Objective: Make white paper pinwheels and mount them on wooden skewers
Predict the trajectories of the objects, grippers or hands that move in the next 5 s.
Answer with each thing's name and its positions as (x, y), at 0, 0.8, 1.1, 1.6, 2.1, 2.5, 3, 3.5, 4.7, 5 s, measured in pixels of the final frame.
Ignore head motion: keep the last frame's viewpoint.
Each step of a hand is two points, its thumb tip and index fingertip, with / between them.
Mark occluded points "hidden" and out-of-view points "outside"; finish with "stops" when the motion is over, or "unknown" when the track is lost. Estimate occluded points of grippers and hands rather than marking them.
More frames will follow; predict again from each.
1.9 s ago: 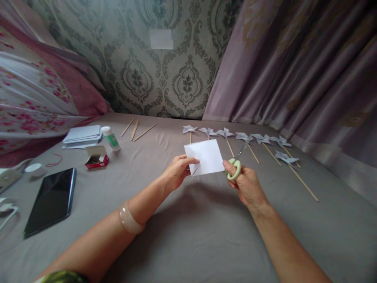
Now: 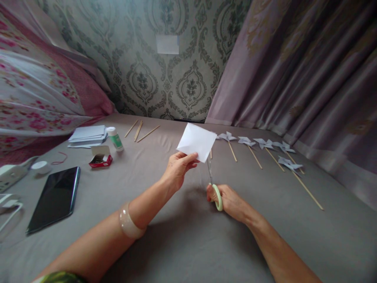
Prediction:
white paper square: (197, 141) (200, 145) (200, 145) (200, 145) (199, 144) (200, 144) (204, 147) (202, 149) (213, 162) (213, 165)
green-handled scissors: (213, 186) (212, 187) (212, 187) (212, 186) (212, 185) (211, 186) (213, 183) (213, 183) (253, 164) (246, 167)
left hand: (201, 154)/(197, 154) (202, 157)/(200, 156) (203, 157)/(200, 156) (202, 156)/(200, 155) (202, 156)/(199, 155) (204, 157)/(201, 158) (207, 162)/(206, 160) (206, 159)/(203, 160) (208, 169)/(208, 163) (208, 170)/(209, 165)
right hand: (204, 187)/(211, 204) (202, 191)/(215, 203) (202, 192)/(214, 203) (201, 192)/(213, 202) (200, 189)/(215, 202) (199, 190)/(215, 202) (201, 187)/(213, 200) (200, 188)/(214, 201) (233, 166)/(235, 172) (227, 171)/(230, 175)

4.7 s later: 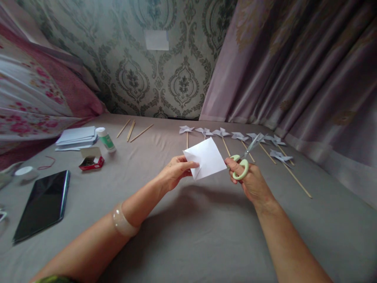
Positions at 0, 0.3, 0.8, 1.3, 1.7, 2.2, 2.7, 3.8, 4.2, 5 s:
white paper square: (206, 158) (206, 162) (207, 155) (205, 152) (194, 143) (183, 139) (173, 134) (177, 137) stops
green-handled scissors: (244, 158) (238, 161) (234, 162) (230, 163) (218, 153) (204, 155) (194, 168) (191, 174) stops
left hand: (201, 165)/(201, 160) (201, 167)/(203, 162) (197, 154)/(199, 156) (201, 161)/(200, 157) (195, 156)/(194, 155) (186, 149)/(182, 153) (177, 144)/(173, 149) (181, 148)/(179, 149) stops
right hand: (225, 161)/(228, 167) (220, 166)/(223, 170) (216, 167)/(220, 171) (214, 164)/(216, 170) (202, 153)/(205, 159) (193, 154)/(197, 167) (184, 172)/(195, 186) (180, 181)/(191, 191) (180, 180)/(192, 190) (180, 178)/(194, 189)

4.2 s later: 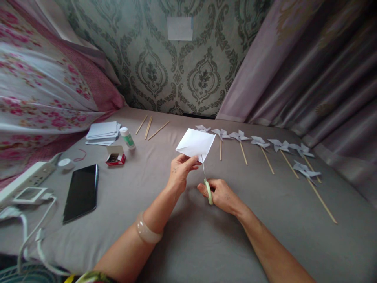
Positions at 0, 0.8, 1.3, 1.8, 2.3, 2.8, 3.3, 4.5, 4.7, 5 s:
white paper square: (196, 144) (195, 144) (193, 145) (191, 145) (195, 147) (199, 148) (197, 147) (179, 142) (177, 143) (180, 146)
green-handled scissors: (206, 182) (206, 181) (206, 180) (203, 182) (204, 181) (206, 181) (206, 180) (207, 189) (213, 181) (223, 184)
left hand: (200, 156)/(198, 156) (199, 156)/(197, 156) (199, 156)/(196, 156) (193, 151)/(188, 151) (195, 153)/(193, 153) (199, 155)/(197, 155) (198, 154)/(195, 155) (178, 148)/(174, 148) stops
right hand: (196, 188)/(206, 198) (196, 185)/(208, 196) (197, 183)/(211, 195) (193, 187)/(206, 198) (194, 186)/(205, 197) (195, 185)/(206, 196) (196, 183)/(207, 195) (199, 198)/(215, 203) (207, 190)/(220, 195) (220, 191)/(230, 194)

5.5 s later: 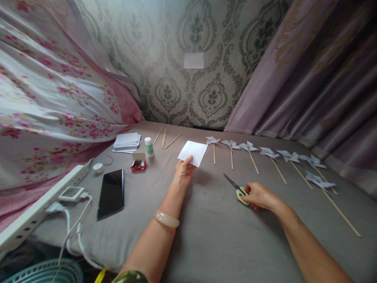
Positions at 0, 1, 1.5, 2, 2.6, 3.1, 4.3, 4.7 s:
white paper square: (193, 153) hidden hidden (194, 153) (208, 162) (209, 163) (204, 162) (203, 162)
green and white glue stick: (150, 148) (150, 148) (149, 148) (168, 141) (241, 155) (233, 162) (216, 165) (214, 161)
right hand: (238, 198)/(244, 197) (158, 155)/(156, 153) (144, 156)/(146, 149) (160, 147)/(165, 144) (237, 154)/(231, 153) (229, 166)/(231, 161) (220, 169)/(215, 161) (217, 165)/(216, 157)

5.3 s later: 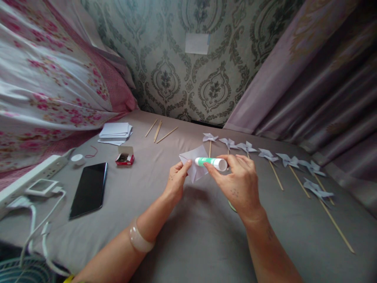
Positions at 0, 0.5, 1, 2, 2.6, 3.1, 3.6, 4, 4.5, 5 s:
white paper square: (194, 163) (194, 163) (195, 163) (197, 177) stops
green and white glue stick: (210, 163) (206, 165) (206, 165) (203, 171) (202, 170) (203, 171) (224, 161) (206, 171) (202, 169) (201, 170)
left hand: (194, 161)/(195, 164) (193, 161)/(195, 165) (196, 163)/(196, 164) (192, 184)/(194, 189) (191, 188)/(193, 190) (189, 187)/(193, 190) stops
right hand: (207, 164)/(215, 162) (210, 170)/(207, 163) (212, 170)/(206, 163) (206, 171)/(200, 159) (198, 165)/(200, 160) (203, 170)/(199, 163) (227, 156)/(229, 157) (207, 171)/(205, 162) (201, 168)/(200, 162) (202, 172)/(198, 165)

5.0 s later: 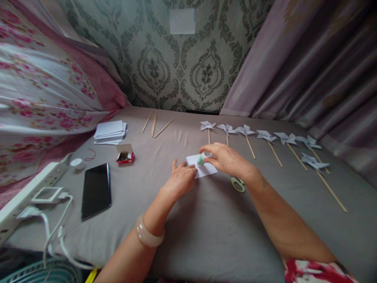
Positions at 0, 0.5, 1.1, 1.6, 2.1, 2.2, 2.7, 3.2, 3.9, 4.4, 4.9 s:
green and white glue stick: (203, 158) (202, 159) (204, 161) (239, 129) (222, 157) (224, 161) (206, 155) (205, 155) (205, 155) (203, 157) (237, 146)
left hand: (192, 175)/(197, 178) (193, 175)/(197, 178) (192, 175)/(197, 177) (196, 151)/(196, 151) (202, 159)/(202, 158) (194, 162)/(196, 163) (197, 176)/(199, 179) (196, 176)/(199, 179) stops
right hand: (203, 160)/(199, 154) (202, 155)/(206, 154) (204, 156)/(203, 161) (253, 137)/(241, 142) (235, 156)/(230, 159) (230, 155)/(229, 158) (204, 153)/(207, 154) (202, 152)/(198, 142) (201, 153)/(207, 150) (201, 157)/(203, 152) (247, 147)/(245, 149)

